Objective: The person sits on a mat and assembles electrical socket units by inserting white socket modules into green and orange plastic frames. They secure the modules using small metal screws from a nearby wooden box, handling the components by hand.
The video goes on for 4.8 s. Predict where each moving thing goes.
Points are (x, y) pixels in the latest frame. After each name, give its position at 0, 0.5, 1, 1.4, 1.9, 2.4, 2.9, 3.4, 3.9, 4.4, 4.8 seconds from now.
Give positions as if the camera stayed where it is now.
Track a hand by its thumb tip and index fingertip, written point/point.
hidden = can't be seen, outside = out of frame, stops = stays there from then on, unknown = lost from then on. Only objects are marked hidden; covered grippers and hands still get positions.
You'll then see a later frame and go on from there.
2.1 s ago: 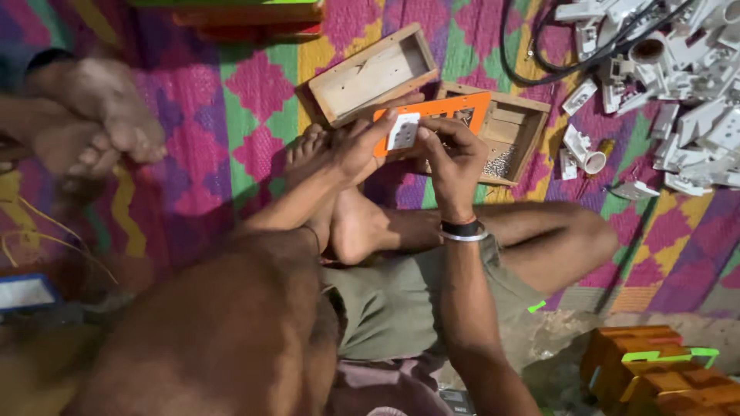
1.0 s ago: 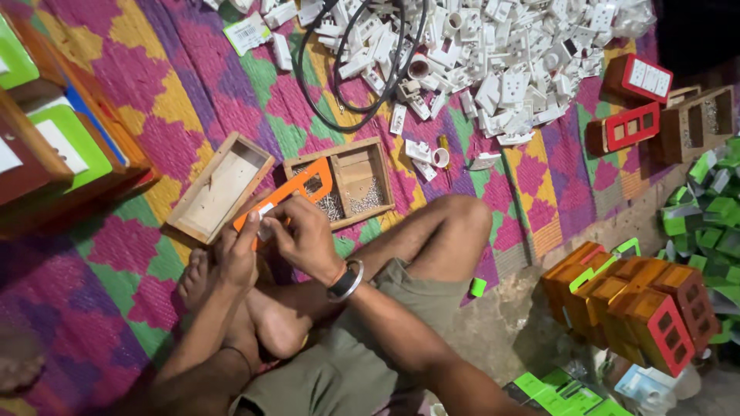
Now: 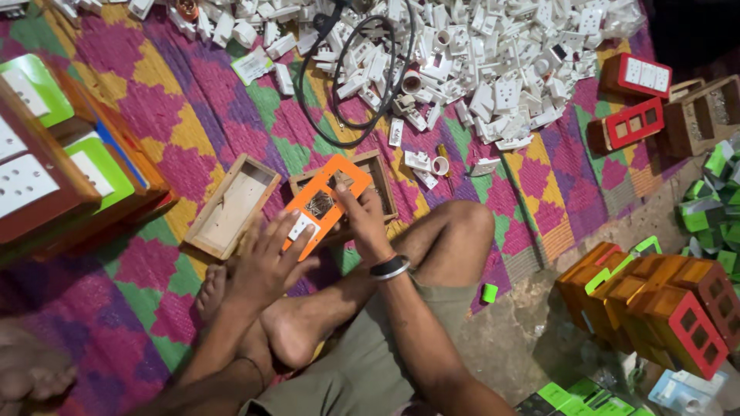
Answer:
orange plastic faceplate: (324, 207) (320, 210) (303, 200) (301, 191) (299, 190) (295, 189) (288, 187) (277, 189) stops
white socket module: (303, 229) (301, 230) (283, 224) (286, 216) (284, 217) (282, 215) (275, 217) (265, 218) stops
left hand: (305, 259)/(305, 227) (287, 248)/(296, 228) (267, 228)/(274, 222) (274, 215)/(273, 198) (274, 215)/(271, 196) (273, 214)/(262, 194) (265, 220)/(265, 210) (256, 229)/(251, 213) stops
right hand: (341, 185)/(332, 193) (336, 179)/(332, 195) (373, 198)/(375, 193) (363, 208)/(363, 207) (353, 207)/(353, 207) (301, 221)/(301, 225) (285, 219)/(289, 217) (280, 228)/(281, 221) stops

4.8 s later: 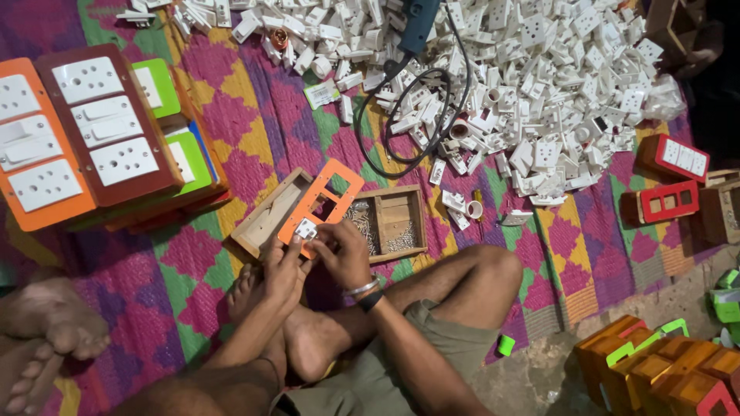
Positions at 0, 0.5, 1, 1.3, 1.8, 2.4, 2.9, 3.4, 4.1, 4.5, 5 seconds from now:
orange plastic faceplate: (320, 208) (325, 203) (322, 200) (322, 201) (320, 205) (367, 233) (316, 203) (316, 202) (319, 201) (320, 200) (327, 203)
white socket module: (305, 230) (312, 225) (308, 222) (310, 223) (304, 230) (339, 249) (297, 226) (298, 224) (301, 223) (302, 223) (309, 225)
left hand: (298, 236)/(296, 223) (303, 229)/(302, 219) (299, 230)/(298, 216) (300, 227)/(299, 214) (295, 232)/(295, 220) (325, 261)/(333, 248) (285, 235)/(284, 219) (287, 232)/(287, 215) (289, 231)/(289, 215) (293, 230)/(290, 214) (299, 232)/(296, 216)
right hand: (314, 242)/(322, 234) (316, 237)/(324, 224) (318, 235)/(322, 229) (317, 231)/(324, 226) (316, 239)/(327, 237) (336, 246)/(334, 240) (397, 241)/(395, 235) (392, 241)/(393, 242) (406, 242)/(405, 238) (399, 238)/(397, 232) (326, 238)/(325, 231)

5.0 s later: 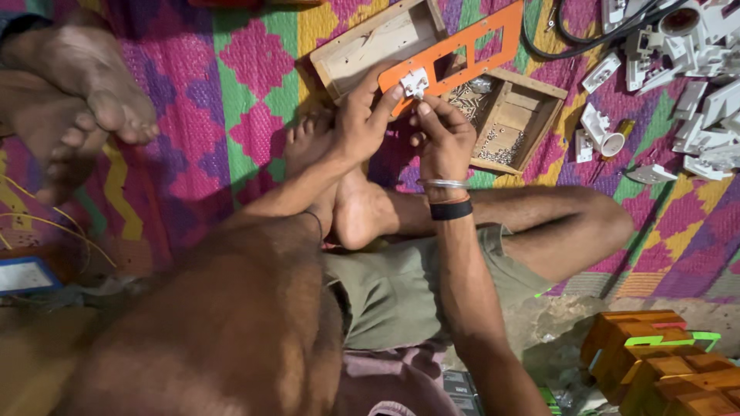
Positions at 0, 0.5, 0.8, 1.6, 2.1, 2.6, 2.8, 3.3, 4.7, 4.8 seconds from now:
right hand: (424, 107)/(425, 97) (420, 102)/(425, 96) (414, 100)/(420, 94) (417, 100)/(422, 96) (413, 101)/(423, 101) (417, 103)/(425, 99) (414, 104)/(421, 98) (423, 106)/(427, 102) (411, 100)/(419, 95) (412, 99)/(420, 95)

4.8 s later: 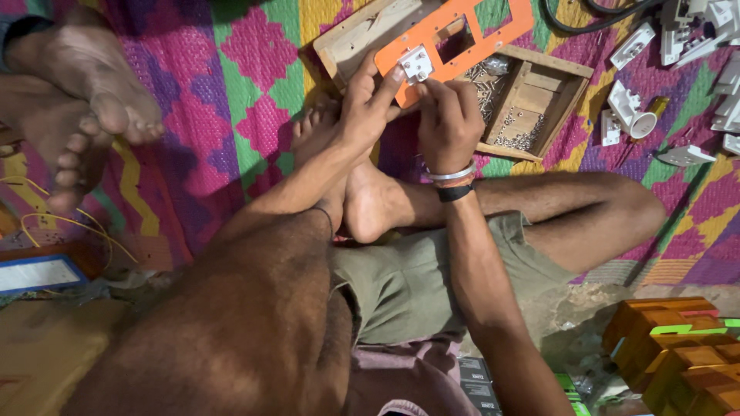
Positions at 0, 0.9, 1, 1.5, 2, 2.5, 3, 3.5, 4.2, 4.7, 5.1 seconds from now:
orange plastic faceplate: (453, 39) (446, 35) (448, 38) (454, 40) (450, 38) (449, 38) (448, 38) (449, 38) (451, 40) (444, 26) (452, 47)
left hand: (400, 68)/(405, 53) (397, 65)/(401, 48) (400, 66)/(404, 50) (405, 70)/(405, 43) (403, 66)/(407, 47) (402, 66)/(406, 48) (402, 67)/(407, 50) (399, 67)/(404, 51) (403, 58)/(407, 45) (390, 63)/(392, 43) (400, 72)/(404, 53)
right hand: (422, 85)/(431, 80) (422, 94)/(426, 87) (424, 91)/(429, 90) (431, 84)/(433, 84) (428, 85)/(433, 82) (427, 87)/(430, 80) (429, 85)/(432, 79) (421, 86)/(430, 78) (397, 101)/(438, 79) (404, 118)/(425, 85) (515, 127)/(516, 114)

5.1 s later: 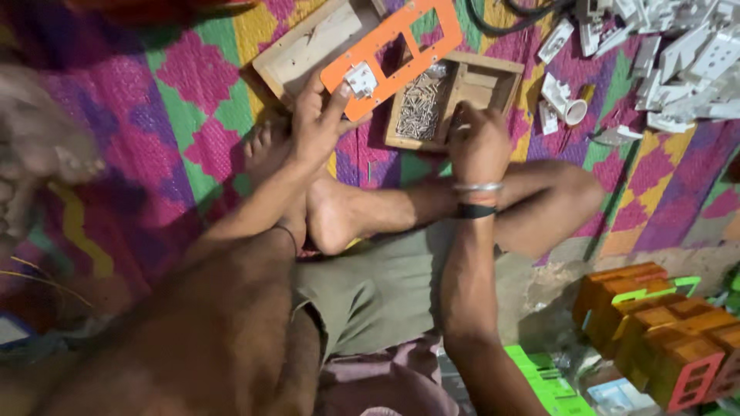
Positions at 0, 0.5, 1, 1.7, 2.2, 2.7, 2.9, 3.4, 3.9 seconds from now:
orange plastic faceplate: (392, 55) (408, 65) (419, 72) (418, 73) (420, 72) (421, 71) (419, 71) (425, 71) (430, 66)
white socket module: (360, 80) (378, 86) (383, 99) (384, 95) (383, 100) (388, 97) stops
left hand: (346, 84)/(347, 65) (363, 89)/(360, 63) (371, 101)/(373, 74) (370, 101)/(374, 77) (369, 106)/(376, 78) (372, 104)/(377, 78) (371, 102)/(376, 78) (373, 105)/(378, 79) (374, 108)/(381, 86)
right hand: (462, 125)/(462, 113) (456, 113)/(462, 110) (395, 94)/(396, 87) (388, 93)/(393, 94) (397, 85)/(406, 93) (402, 84)/(411, 89) (399, 82)/(410, 87) (407, 80)/(418, 88) (442, 76)/(429, 86)

